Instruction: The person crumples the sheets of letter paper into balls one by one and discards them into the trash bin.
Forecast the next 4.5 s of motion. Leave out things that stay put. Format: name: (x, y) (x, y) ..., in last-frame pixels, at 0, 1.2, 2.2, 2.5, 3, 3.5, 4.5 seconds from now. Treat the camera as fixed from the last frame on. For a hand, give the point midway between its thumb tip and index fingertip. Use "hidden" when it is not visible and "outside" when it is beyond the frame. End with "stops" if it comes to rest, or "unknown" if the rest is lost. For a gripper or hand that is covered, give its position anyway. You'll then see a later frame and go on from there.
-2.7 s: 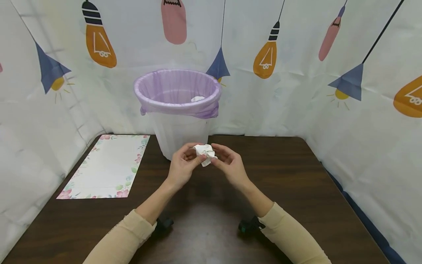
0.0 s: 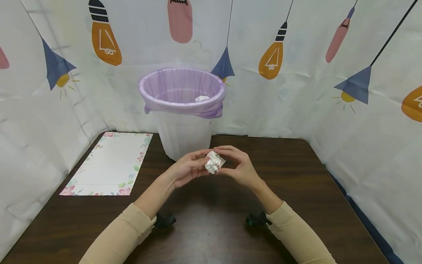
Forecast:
crumpled floral paper ball: (214, 162) (212, 159) (210, 157) (209, 157) (213, 153) (213, 158) (216, 155)
left hand: (204, 155) (203, 156) (204, 157) (203, 155) (200, 148) (203, 159) (208, 155)
right hand: (209, 162) (211, 161) (208, 160) (206, 158) (212, 153) (210, 157) (212, 154)

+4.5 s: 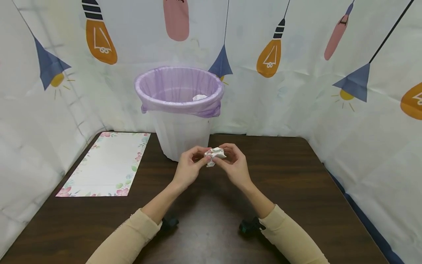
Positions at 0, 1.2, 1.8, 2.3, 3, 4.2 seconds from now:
crumpled floral paper ball: (214, 155) (226, 138) (231, 113) (226, 87) (204, 81) hidden
left hand: (206, 155) (175, 130) (124, 91) (128, 87) (131, 88) (123, 93)
right hand: (210, 154) (223, 136) (226, 110) (221, 84) (196, 76) (199, 84)

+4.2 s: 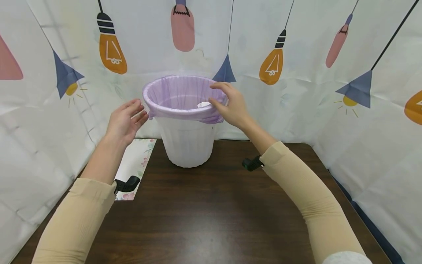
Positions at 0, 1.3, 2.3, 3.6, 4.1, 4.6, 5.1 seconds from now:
floral-bordered letter paper sheet: (127, 167) (117, 168) (131, 172) (150, 192) (157, 198) (164, 200) (179, 201)
left hand: (132, 100) (109, 159) (114, 165) (136, 190) (147, 193) (156, 199) (154, 202)
right hand: (203, 92) (230, 137) (225, 144) (202, 176) (195, 188) (192, 198) (205, 196)

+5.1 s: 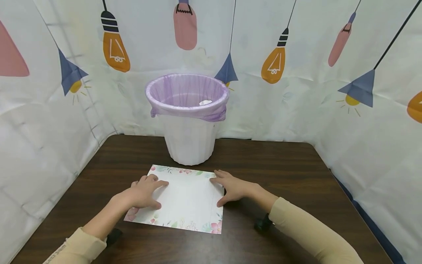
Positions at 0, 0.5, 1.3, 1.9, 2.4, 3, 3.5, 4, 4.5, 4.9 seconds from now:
floral-bordered letter paper sheet: (181, 197) (198, 196) (218, 196) (219, 195) (221, 193) (224, 188) (221, 189) (217, 188) (214, 191) (213, 188)
left hand: (156, 199) (160, 203) (178, 208) (179, 208) (181, 203) (179, 185) (180, 182) (181, 180) (187, 179) (190, 172)
right hand: (206, 194) (225, 191) (242, 182) (240, 171) (241, 178) (247, 174) (253, 160) (246, 174) (234, 171) (223, 169)

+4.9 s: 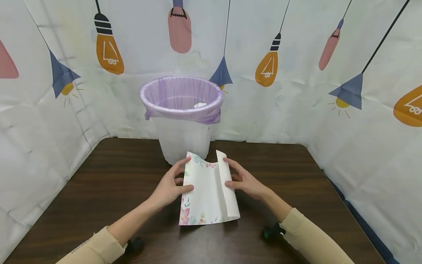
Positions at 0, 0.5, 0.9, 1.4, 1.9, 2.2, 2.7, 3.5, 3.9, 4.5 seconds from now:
floral-bordered letter paper sheet: (208, 191) (214, 193) (217, 192) (218, 192) (212, 189) (208, 187) (208, 185) (216, 171) stops
left hand: (185, 175) (192, 174) (198, 181) (202, 181) (199, 178) (196, 176) (196, 175) (199, 176) (203, 178) (204, 171)
right hand: (218, 172) (214, 172) (215, 164) (213, 168) (218, 163) (212, 181) (211, 187) (218, 175) (221, 175) (218, 178)

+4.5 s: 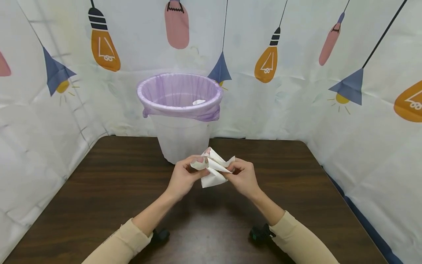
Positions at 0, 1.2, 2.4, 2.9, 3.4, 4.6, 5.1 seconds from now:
left hand: (203, 169) (196, 162) (207, 173) (204, 175) (206, 169) (205, 162) (209, 167)
right hand: (218, 176) (215, 177) (213, 177) (211, 169) stops

